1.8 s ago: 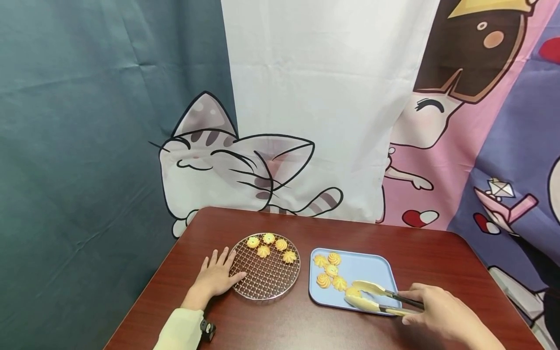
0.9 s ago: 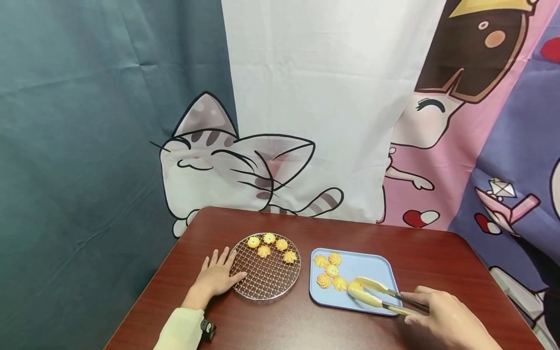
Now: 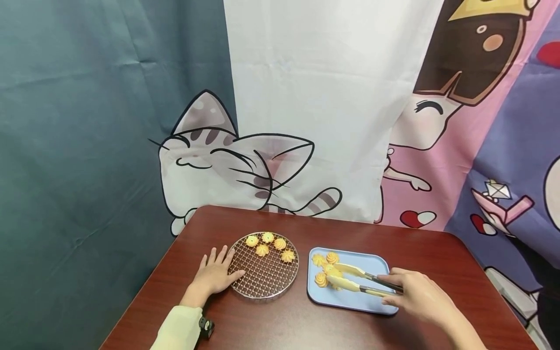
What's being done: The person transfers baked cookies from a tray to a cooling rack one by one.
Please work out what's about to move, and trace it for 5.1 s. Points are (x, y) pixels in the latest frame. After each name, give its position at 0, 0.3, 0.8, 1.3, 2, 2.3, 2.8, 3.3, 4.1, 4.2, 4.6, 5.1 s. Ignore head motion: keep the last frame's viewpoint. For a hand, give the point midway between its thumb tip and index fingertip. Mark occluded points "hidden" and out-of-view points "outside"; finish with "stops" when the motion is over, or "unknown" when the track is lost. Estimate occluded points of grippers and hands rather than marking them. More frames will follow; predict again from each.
metal tongs with yellow tips: (364, 282) (357, 278) (341, 273) (323, 268) (307, 264) (302, 264) (299, 261) (298, 262) (308, 261) (310, 261) (323, 267) (343, 276)
yellow swirl cookie: (333, 273) (329, 270) (314, 266) (297, 264) (280, 261) (277, 260) stops
right hand: (379, 293) (372, 289) (355, 282) (336, 277) (317, 271) (313, 270) (308, 268) (306, 268) (318, 267) (321, 269) (335, 276) (356, 286)

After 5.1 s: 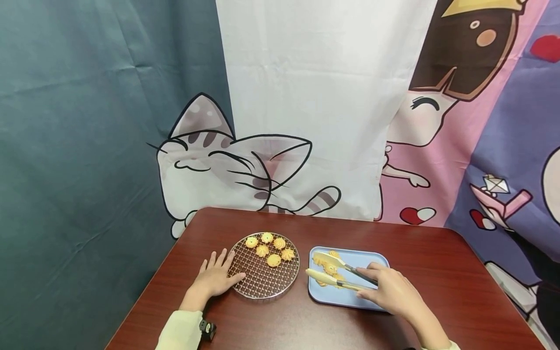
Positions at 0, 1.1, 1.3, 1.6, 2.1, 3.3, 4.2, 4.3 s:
metal tongs with yellow tips: (343, 275) (370, 295) (371, 296) (371, 297) (369, 295) (372, 293) (362, 284) (359, 283)
yellow star-piped cookie: (339, 281) (339, 281) (339, 281) (339, 281) (339, 281) (341, 278) (330, 270) (329, 269)
right hand: (356, 285) (384, 310) (385, 312) (384, 311) (383, 309) (387, 307) (376, 296) (373, 295)

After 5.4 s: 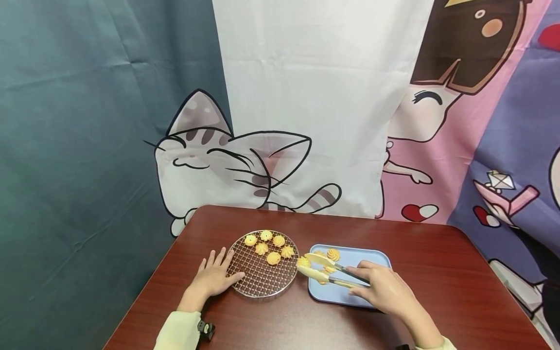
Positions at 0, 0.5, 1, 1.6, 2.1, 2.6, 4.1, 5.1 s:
metal tongs with yellow tips: (333, 274) (320, 272) (315, 270) (314, 269) (318, 269) (332, 271) (353, 290) (353, 291)
yellow star-piped cookie: (304, 262) (291, 264) (287, 264) stops
right hand: (347, 284) (334, 280) (327, 278) (325, 277) (330, 277) (345, 279) (366, 300) (366, 302)

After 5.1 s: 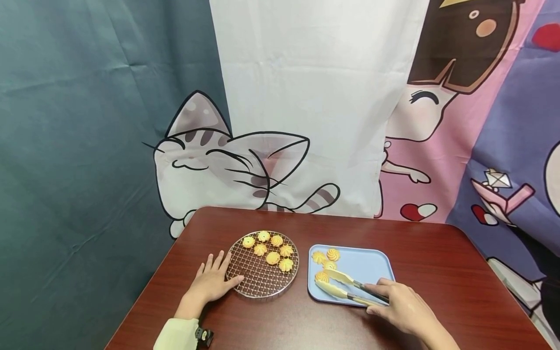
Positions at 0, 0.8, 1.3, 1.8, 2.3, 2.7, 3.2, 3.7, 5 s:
metal tongs with yellow tips: (352, 290) (355, 289) (346, 284) (329, 279) (316, 272) (308, 269) (297, 266) (286, 263) (267, 257)
golden rosette cookie: (322, 277) (324, 275) (315, 272) (298, 267) (286, 263) (279, 262) (269, 259) (259, 257) (242, 253)
right hand: (365, 301) (369, 301) (360, 296) (343, 287) (329, 281) (320, 278) (309, 273) (297, 269) (276, 262)

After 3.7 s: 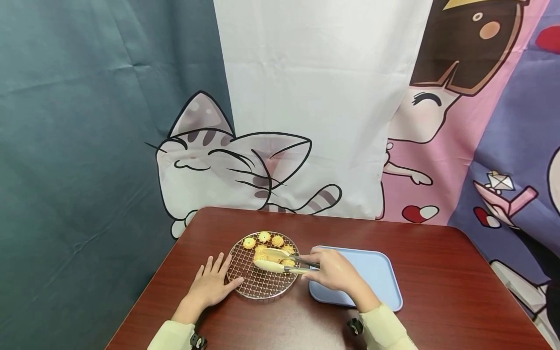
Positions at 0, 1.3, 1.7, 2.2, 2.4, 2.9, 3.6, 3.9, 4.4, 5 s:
metal tongs with yellow tips: (288, 263) (268, 258) (266, 258) (264, 257) (264, 256) (263, 257) (275, 255) (288, 255) (305, 256) (324, 264)
golden rosette cookie: (261, 258) (244, 254) stops
right hand: (299, 270) (278, 263) (275, 263) (272, 262) (272, 262) (270, 262) (284, 260) (297, 261) (317, 265) (337, 272)

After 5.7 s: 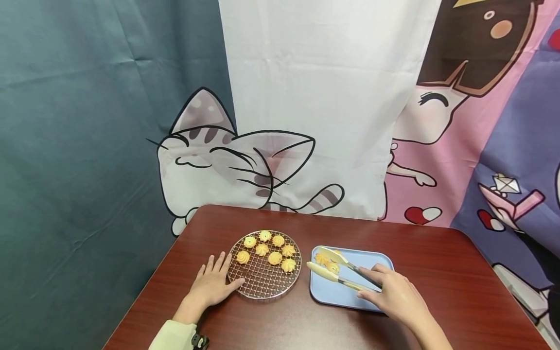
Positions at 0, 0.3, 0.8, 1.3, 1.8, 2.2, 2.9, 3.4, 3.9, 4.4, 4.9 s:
metal tongs with yellow tips: (345, 273) (352, 277) (359, 282) (360, 283) (360, 284) (360, 284) (360, 284) (354, 284) (345, 283) (335, 280) (324, 277)
pale yellow flower cookie: (333, 267) (333, 267) (333, 267) (333, 267) (333, 267) (332, 268) (330, 267) (324, 268) (315, 268) (306, 266) (295, 265)
right hand: (357, 284) (365, 289) (372, 293) (373, 295) (372, 296) (373, 297) (373, 298) (367, 297) (358, 296) (348, 292) (336, 288)

